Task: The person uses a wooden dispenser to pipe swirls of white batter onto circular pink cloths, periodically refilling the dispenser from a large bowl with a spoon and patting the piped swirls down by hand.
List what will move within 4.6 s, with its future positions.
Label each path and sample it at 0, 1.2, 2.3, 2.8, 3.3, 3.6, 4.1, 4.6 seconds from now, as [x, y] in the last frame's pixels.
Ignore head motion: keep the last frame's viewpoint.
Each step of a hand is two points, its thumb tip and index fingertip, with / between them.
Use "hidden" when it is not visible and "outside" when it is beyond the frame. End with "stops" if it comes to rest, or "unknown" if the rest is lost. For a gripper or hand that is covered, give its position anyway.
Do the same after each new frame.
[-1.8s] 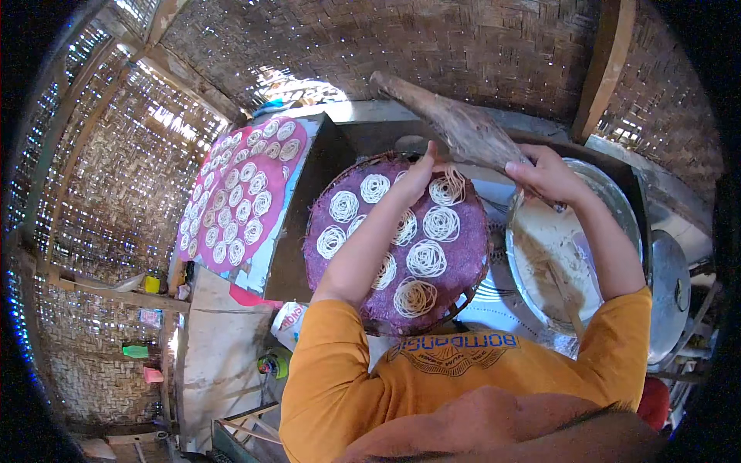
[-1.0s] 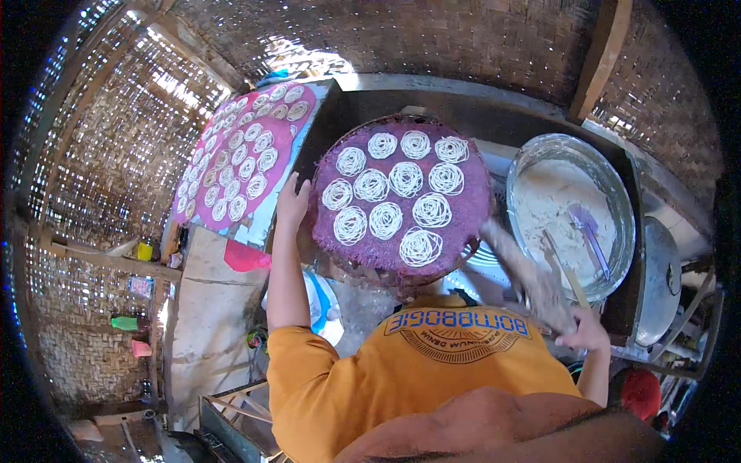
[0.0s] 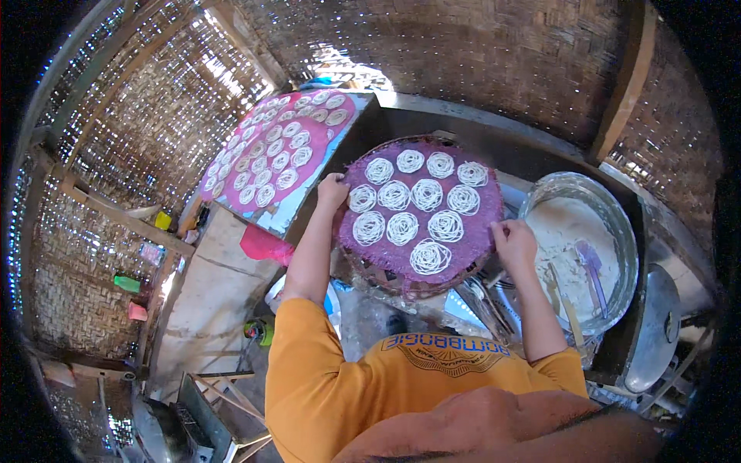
round purple-pink cloth: [419, 211] [453, 212] [270, 133] stops
round deep pink cloth: [266, 245] [266, 245] [266, 245] [272, 240] [281, 236] [236, 234] [297, 226] [426, 202]
left hand: [348, 185]/[341, 177] [366, 184]/[375, 170] [210, 189]/[209, 190] [262, 250]/[265, 254] [257, 241]/[259, 241] [199, 225]/[201, 224] [278, 211]/[273, 177] [262, 239]/[257, 222]
right hand: [497, 228]/[503, 229] [527, 228]/[528, 211] [331, 110]/[335, 99] [336, 114]/[338, 103] [341, 166]/[338, 152] [367, 212]/[361, 191] [350, 179]/[339, 144] [495, 186]/[509, 168]

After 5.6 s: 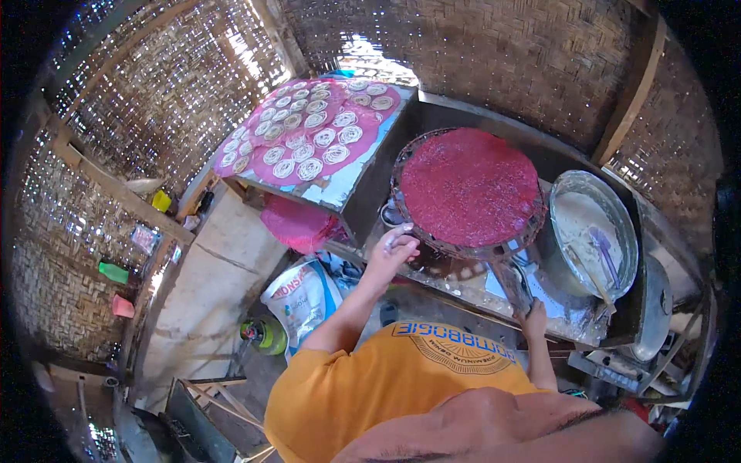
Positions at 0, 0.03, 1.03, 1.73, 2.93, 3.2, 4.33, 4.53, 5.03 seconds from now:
wooden dispenser plunger with crossbar handle: [521, 284] [522, 286] [538, 188] [521, 196] [517, 181] [528, 172] [658, 223] [683, 241] [591, 190]
dispenser barrel with dark crossbar handle: [507, 285] [508, 287] [518, 204] [506, 205] [511, 197] [520, 188] [584, 217] [561, 182] [530, 146]
left hand: [410, 244]/[407, 226] [411, 247]/[409, 228] [455, 85]/[499, 88] [437, 119]/[466, 116] [495, 189]/[502, 195] [476, 211]/[471, 202] [577, 216]/[581, 201] [577, 198]/[579, 188] [570, 167]/[566, 144]
right hand: [520, 313]/[536, 299] [521, 317]/[537, 304] [572, 240]/[544, 258] [556, 223]/[555, 247] [556, 220]/[553, 226] [561, 214]/[556, 222] [654, 214]/[663, 185] [700, 239]/[707, 234] [586, 270]/[590, 259]

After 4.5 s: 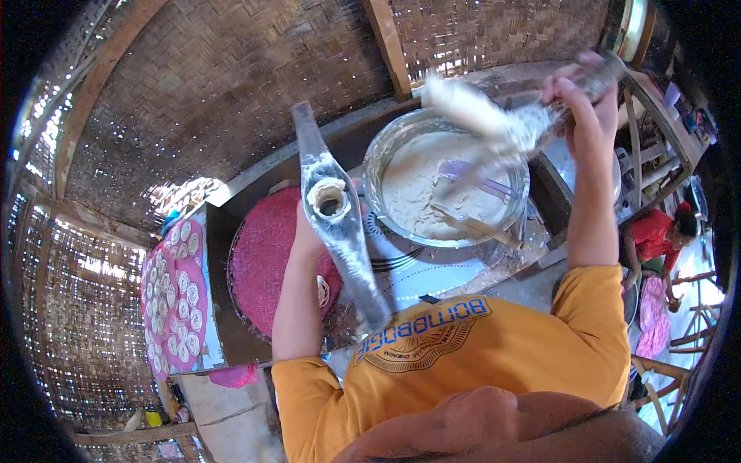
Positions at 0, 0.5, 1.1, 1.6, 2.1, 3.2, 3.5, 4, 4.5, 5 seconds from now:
wooden dispenser plunger with crossbar handle: [527, 130] [362, 180] [339, 254] [345, 259] [370, 243] [368, 217] [379, 220] [364, 209] [372, 212] [364, 183]
dispenser barrel with dark crossbar handle: [330, 203] [256, 227] [248, 278] [258, 275] [345, 219] [371, 197] [387, 190] [363, 186] [379, 177] [368, 151]
long flat wooden spoon: [480, 228] [484, 229] [521, 194] [506, 218] [462, 157] [433, 118] [445, 132] [438, 133] [441, 119] [382, 127]
left hand: [356, 203]/[353, 187] [284, 226]/[272, 197] [278, 283]/[266, 256] [300, 276]/[276, 251] [343, 211]/[341, 192] [382, 197]/[366, 177] [394, 198]/[380, 179] [369, 186]/[360, 175] [374, 182]/[362, 176] [363, 156]/[347, 146]
right hand: [561, 87]/[569, 64] [457, 221]/[455, 204] [511, 213]/[505, 211] [487, 234]/[483, 232] [485, 171]/[470, 168] [453, 124]/[456, 111] [425, 167]/[425, 163] [459, 134]/[462, 120] [407, 164]/[408, 149] [414, 137]/[416, 130]

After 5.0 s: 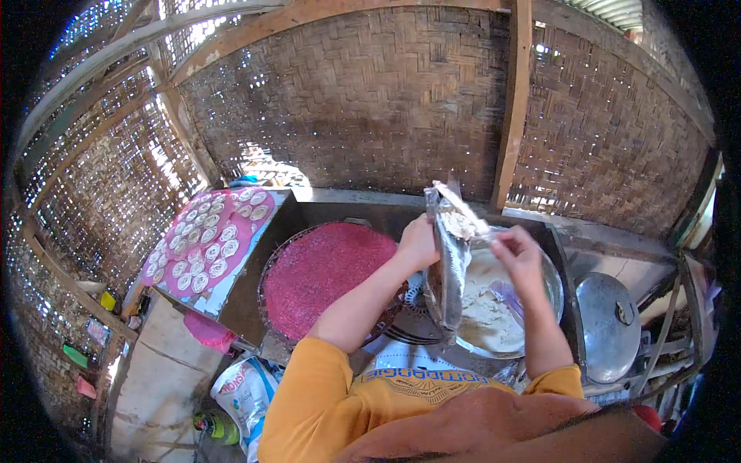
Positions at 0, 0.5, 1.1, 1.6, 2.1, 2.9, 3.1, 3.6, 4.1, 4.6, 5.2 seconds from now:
wooden dispenser plunger with crossbar handle: [433, 260] [427, 240] [411, 302] [410, 257] [342, 283] [290, 279] [299, 249] [303, 274] [281, 278] [315, 278] [321, 262]
dispenser barrel with dark crossbar handle: [452, 237] [447, 232] [330, 243] [335, 310] [346, 317] [268, 326] [286, 291] [292, 300] [269, 295] [298, 290] [306, 276]
long flat wooden spoon: [480, 226] [508, 258] [514, 345] hidden hidden hidden hidden hidden hidden hidden hidden
left hand: [446, 239]/[438, 224] [441, 231]/[437, 220] [369, 269]/[371, 237] [355, 324]/[344, 288] [362, 337]/[356, 305] [200, 282]/[214, 190] [242, 240]/[247, 187] [235, 239]/[251, 232] [208, 244]/[220, 237] [311, 279]/[322, 274] [305, 321]/[310, 302]
right hand: [495, 246]/[499, 242] [496, 258]/[505, 254] [481, 288]/[410, 311] [410, 305]/[420, 231] [380, 349]/[358, 302] [353, 329]/[332, 327] [354, 296]/[337, 303] [338, 303]/[340, 314] [331, 321]/[336, 313] [345, 326]/[348, 303] [347, 314]/[348, 289]

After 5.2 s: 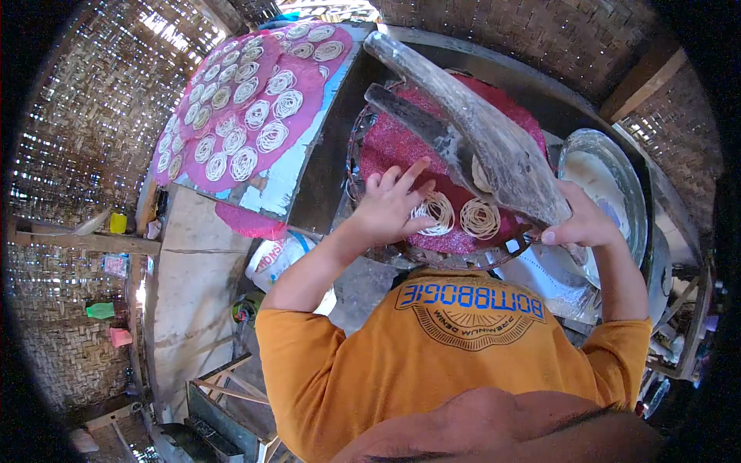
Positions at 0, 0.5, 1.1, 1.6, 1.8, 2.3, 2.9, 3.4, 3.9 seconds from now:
wooden dispenser plunger with crossbar handle: [492, 145] [453, 139] [415, 122] [423, 140] [424, 130] [436, 113] [466, 115] [472, 132] [479, 136]
dispenser barrel with dark crossbar handle: [463, 162] [412, 170] [397, 152] [393, 159] [398, 147] [406, 125] [439, 147] [447, 147] [456, 150]
left hand: [427, 214]/[428, 185] [237, 91]/[294, 26] [242, 101]/[274, 53] [243, 107]/[283, 87] [389, 110]/[404, 108] [403, 156]/[397, 144] [279, 56]/[338, 11] [322, 67]/[363, 38] [318, 62]/[368, 33]
right hand: [547, 245]/[521, 191] [514, 185]/[478, 189] [481, 171]/[465, 162] [496, 201]/[477, 168] [493, 198]/[474, 159] [493, 179]/[478, 144] [520, 171]/[498, 170] [522, 178]/[516, 176] [534, 194]/[520, 176]

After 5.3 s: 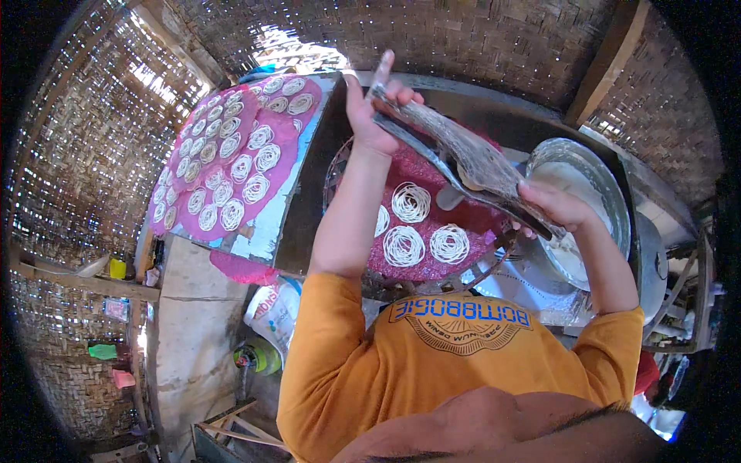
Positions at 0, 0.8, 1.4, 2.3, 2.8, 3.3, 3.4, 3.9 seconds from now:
wooden dispenser plunger with crossbar handle: [475, 160] [476, 167] [491, 163] [495, 141] [504, 126] [506, 103] [523, 98] [665, 216]
dispenser barrel with dark crossbar handle: [457, 179] [459, 186] [469, 171] [478, 161] [493, 146] [490, 114] [506, 114] [580, 208]
left hand: [339, 79]/[389, 58] [331, 86]/[380, 64] [470, 147]/[485, 163] [388, 107]/[423, 103] [385, 56]/[433, 43] [504, 125]/[489, 112] [514, 125]/[496, 112] [548, 216]/[552, 202]
right hand: [521, 184]/[505, 206] [521, 199]/[516, 201] [534, 205]/[526, 195] [536, 174]/[519, 201] [542, 156]/[538, 182] [536, 144]/[527, 155] [547, 126]/[541, 121] [648, 236]/[665, 173]

